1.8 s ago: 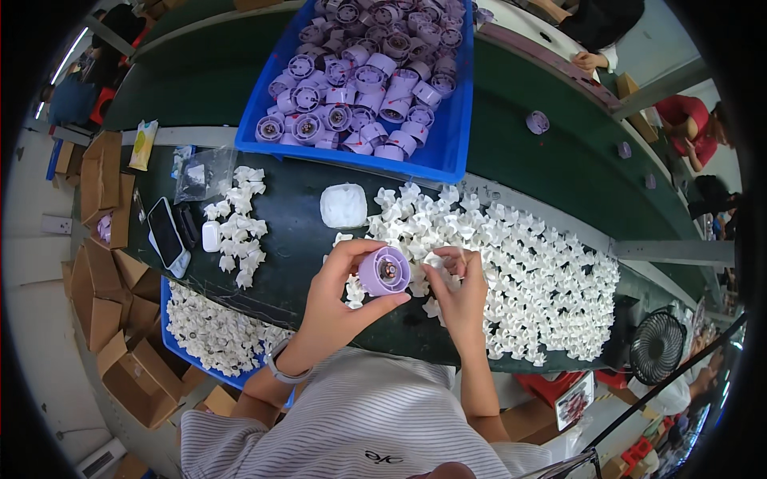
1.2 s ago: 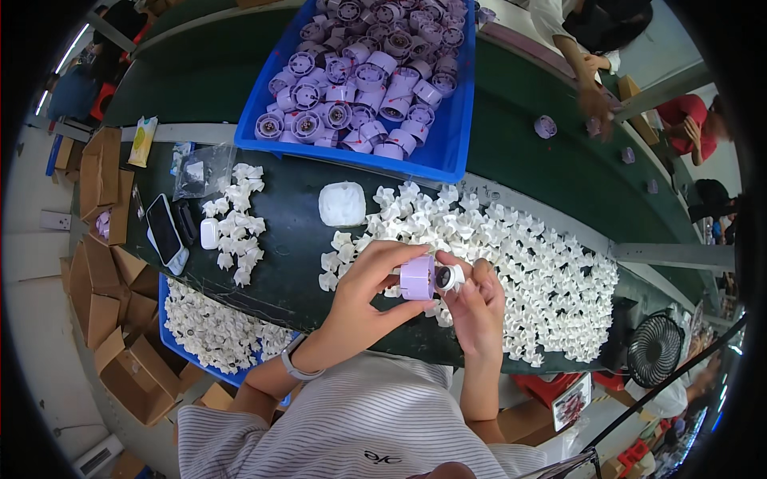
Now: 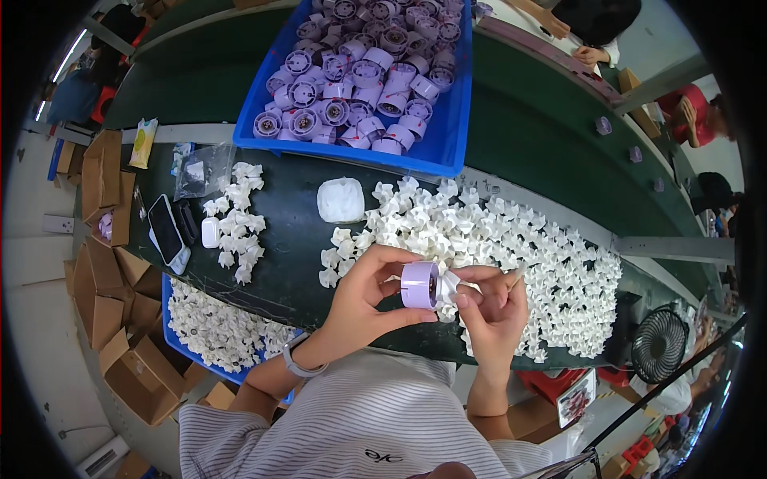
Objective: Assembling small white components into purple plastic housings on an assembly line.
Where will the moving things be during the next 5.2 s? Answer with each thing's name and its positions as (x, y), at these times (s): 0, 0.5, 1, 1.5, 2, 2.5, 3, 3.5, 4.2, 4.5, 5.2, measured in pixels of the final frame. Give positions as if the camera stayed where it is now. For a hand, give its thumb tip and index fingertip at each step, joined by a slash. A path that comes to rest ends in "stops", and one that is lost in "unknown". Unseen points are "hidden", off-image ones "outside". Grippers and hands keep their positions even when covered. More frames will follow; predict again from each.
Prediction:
purple cylindrical housing: (418, 285) (438, 293) (440, 301) (451, 302) (467, 322) (466, 326) (512, 212) (523, 168) (533, 105) stops
purple cylindrical housing: hidden hidden hidden hidden hidden hidden hidden hidden hidden (413, 70) (435, 284)
small white fan impeller: (446, 287) (456, 289) (452, 301) (455, 295) (462, 303) (463, 308) hidden hidden hidden hidden hidden
thin applicator stick: (513, 274) (511, 285) (509, 295) (517, 290) (521, 293) (511, 323) hidden hidden (487, 257) (485, 275) (454, 289)
left hand: (429, 321)/(418, 262) (435, 329)/(425, 268) (436, 329)/(427, 275) (439, 314)/(431, 277) (442, 336)/(439, 274) (447, 331)/(426, 293) (488, 232)/(492, 189) (479, 88)/(486, 76) (425, 104)/(430, 82) (421, 97)/(411, 48) (437, 310)/(443, 256)
right hand: (459, 293)/(490, 297) (467, 289)/(494, 296) (457, 307)/(490, 309) (463, 308)/(500, 310) (460, 316)/(505, 314) (453, 325)/(497, 321) (515, 267)/(535, 283) (482, 277)/(497, 292) (494, 272)/(465, 271) (497, 281)/(479, 289) (464, 299)/(469, 295)

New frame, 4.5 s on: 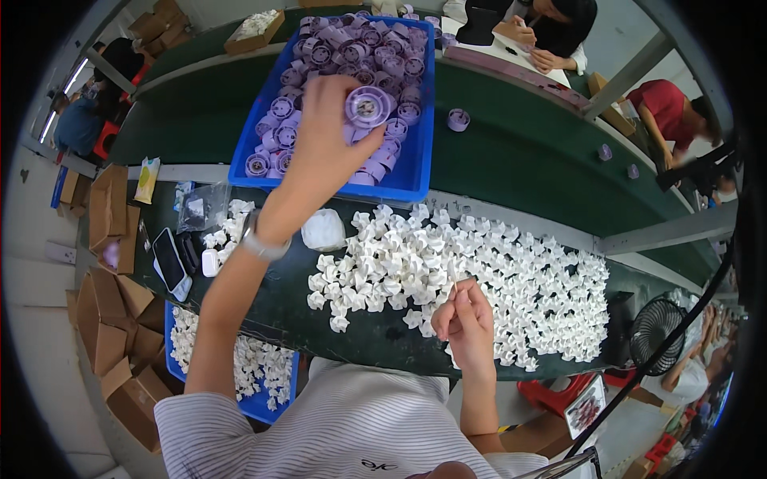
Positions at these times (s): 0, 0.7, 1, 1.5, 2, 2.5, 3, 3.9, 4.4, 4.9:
purple cylindrical housing: (367, 108) (380, 279) (376, 276) (367, 275) (353, 275) (347, 270) (353, 266) (391, 251) (409, 176) (422, 118)
small white fan impeller: hidden hidden hidden hidden hidden (420, 264) (415, 282) (433, 272) hidden hidden
thin applicator stick: (454, 285) (423, 299) (416, 299) (421, 259) (423, 229) hidden hidden hidden hidden (418, 264)
left hand: (377, 131)/(362, 89) (405, 317)/(403, 266) (403, 317)/(399, 267) (388, 316)/(373, 265) (383, 311)/(364, 264) (384, 311)/(375, 263) (398, 309)/(390, 265) (416, 292)/(421, 240) (452, 119)/(459, 108) (380, 94)/(365, 74)
right hand: (466, 289)/(451, 299) (434, 308)/(438, 304) (426, 314)/(435, 305) (461, 265)/(467, 276) (419, 248)/(434, 241) (426, 267)/(452, 265) (419, 289)/(450, 286) (430, 285)/(471, 277) (470, 280)/(488, 290) (433, 270)/(425, 275)

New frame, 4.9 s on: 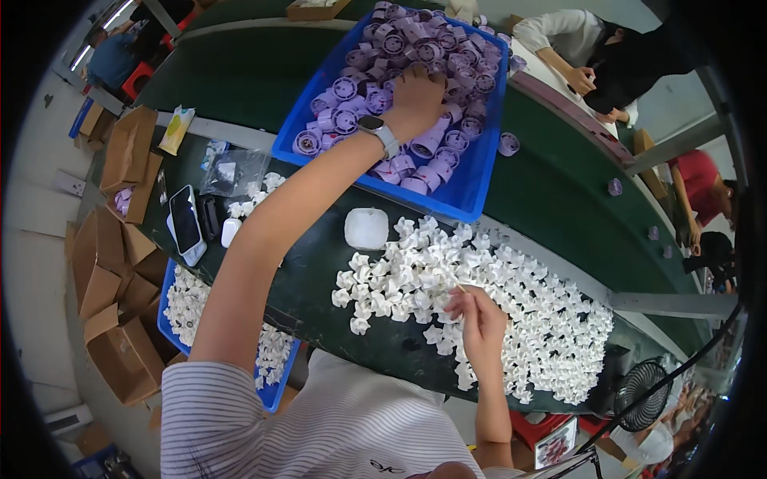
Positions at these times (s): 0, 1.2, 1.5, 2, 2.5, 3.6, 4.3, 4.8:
purple cylindrical housing: hidden (318, 182) (387, 276) (411, 289) (420, 297) (424, 292) (440, 299) (434, 314)
small white fan impeller: hidden hidden hidden hidden hidden (474, 259) (464, 302) (458, 317)
thin applicator stick: (455, 285) (401, 246) (431, 287) (436, 293) (435, 307) hidden hidden (524, 308)
left hand: (449, 103)/(439, 79) (345, 200)/(306, 145) (393, 301)/(388, 247) (413, 315)/(415, 261) (426, 323)/(425, 269) (430, 322)/(433, 269) (440, 328)/(444, 279) (436, 344)/(441, 291)
right hand: (468, 294)/(459, 297) (419, 254)/(418, 249) (440, 294)/(438, 285) (450, 306)/(454, 295) (447, 320)/(454, 310) (475, 269)/(494, 274) (461, 313)/(497, 311) (457, 334)/(501, 327)

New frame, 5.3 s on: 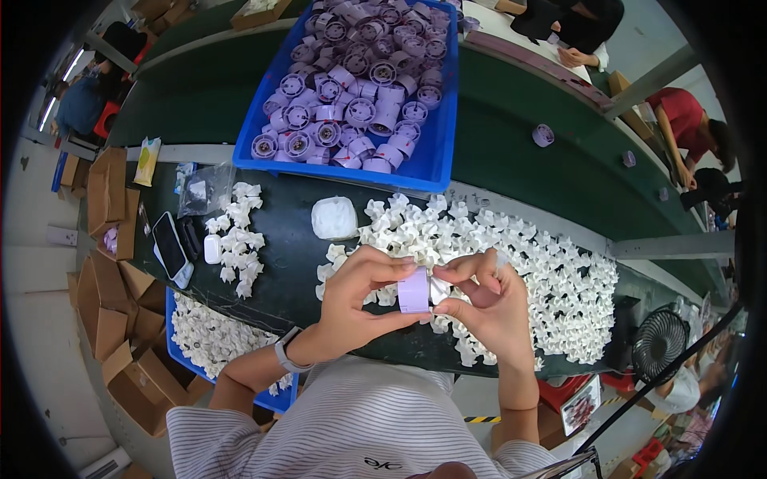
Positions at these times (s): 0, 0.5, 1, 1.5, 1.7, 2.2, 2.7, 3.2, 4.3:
purple cylindrical housing: (413, 291) (422, 293) (428, 289) (422, 299) (428, 308) (465, 185) (481, 112) stops
small white fan impeller: (440, 290) (441, 291) (445, 287) (445, 289) (453, 299) hidden hidden hidden hidden
thin applicator stick: (499, 261) (499, 259) (504, 291) (502, 274) (509, 271) hidden hidden hidden (443, 290)
left hand: (421, 317)/(412, 269) (423, 316)/(415, 277) (428, 316)/(421, 270) (431, 324)/(417, 279) (439, 331)/(427, 283) (485, 129)/(494, 116) (435, 110)/(440, 97) (424, 113)/(429, 104) (411, 313)/(393, 253)
right hand: (438, 303)/(476, 292) (442, 303)/(486, 290) (450, 297)/(491, 295) (445, 302)/(484, 295) (446, 308)/(489, 297) (482, 277)/(499, 293) (492, 279)/(495, 295) (488, 277)/(467, 290) (454, 296)/(456, 290)

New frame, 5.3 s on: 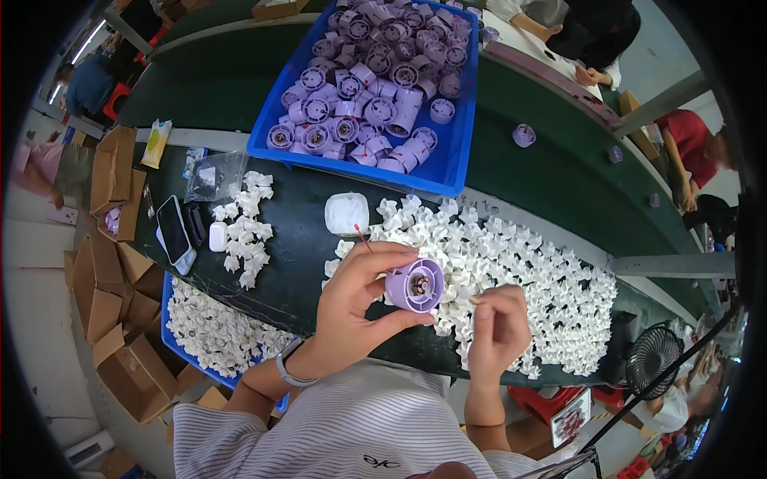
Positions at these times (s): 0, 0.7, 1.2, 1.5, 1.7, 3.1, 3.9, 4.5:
purple cylindrical housing: (415, 285) (407, 277) (415, 280) (415, 280) (400, 271) (426, 289) (433, 302) (431, 311)
small white fan impeller: hidden hidden hidden hidden hidden (455, 291) (455, 305) (454, 312)
thin applicator stick: (465, 299) (447, 295) (436, 299) (465, 291) (488, 264) (510, 257) (517, 288) (509, 287)
left hand: (424, 323)/(413, 257) (417, 315)/(401, 251) (425, 320)/(411, 255) (424, 318)/(411, 255) (410, 310)/(393, 248) (429, 324)/(423, 269) (436, 329)/(430, 283) (441, 341)/(429, 293)
right hand: (470, 302)/(471, 298) (460, 298)/(456, 297) (457, 303)/(455, 304) (481, 289)/(467, 304) (496, 268)/(481, 290) (463, 297)/(489, 294) (451, 320)/(496, 308) (449, 326)/(496, 311)

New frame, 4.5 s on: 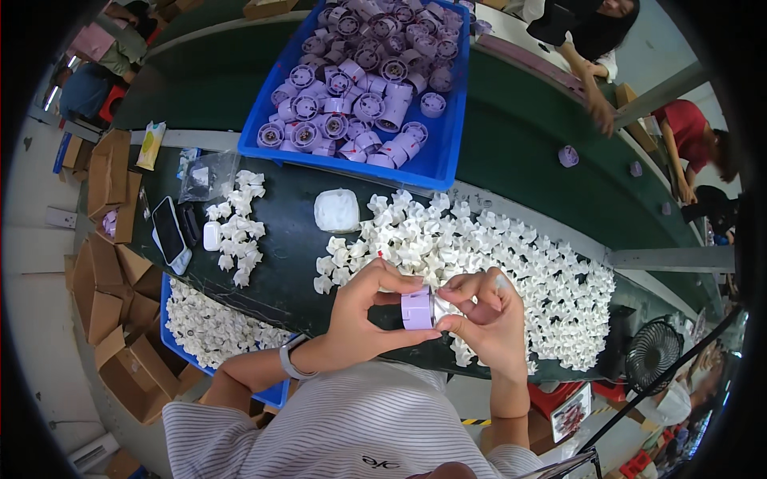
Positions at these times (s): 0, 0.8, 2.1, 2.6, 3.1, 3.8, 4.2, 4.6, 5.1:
purple cylindrical housing: (417, 308) (418, 318) (496, 108) stops
purple cylindrical housing: hidden hidden hidden hidden hidden (394, 99) (409, 272) (409, 281) (406, 284)
thin applicator stick: (500, 283) (489, 281) hidden hidden hidden (483, 276) (451, 288) (433, 288) (428, 297)
left hand: (431, 338)/(418, 289) (428, 337)/(411, 296) (496, 165)/(497, 162) (446, 142)/(448, 138) (430, 150)/(417, 125) (413, 116)/(399, 80) (408, 304)/(401, 246) (405, 314)/(402, 256) (404, 318)/(399, 258)
right hand: (439, 322)/(486, 307) (436, 326)/(479, 308) (487, 273)/(500, 290) (483, 279)/(495, 295) (500, 282)/(486, 299) (487, 279)/(481, 277) (454, 299)/(465, 289) (441, 308)/(452, 295) (434, 314)/(442, 304)

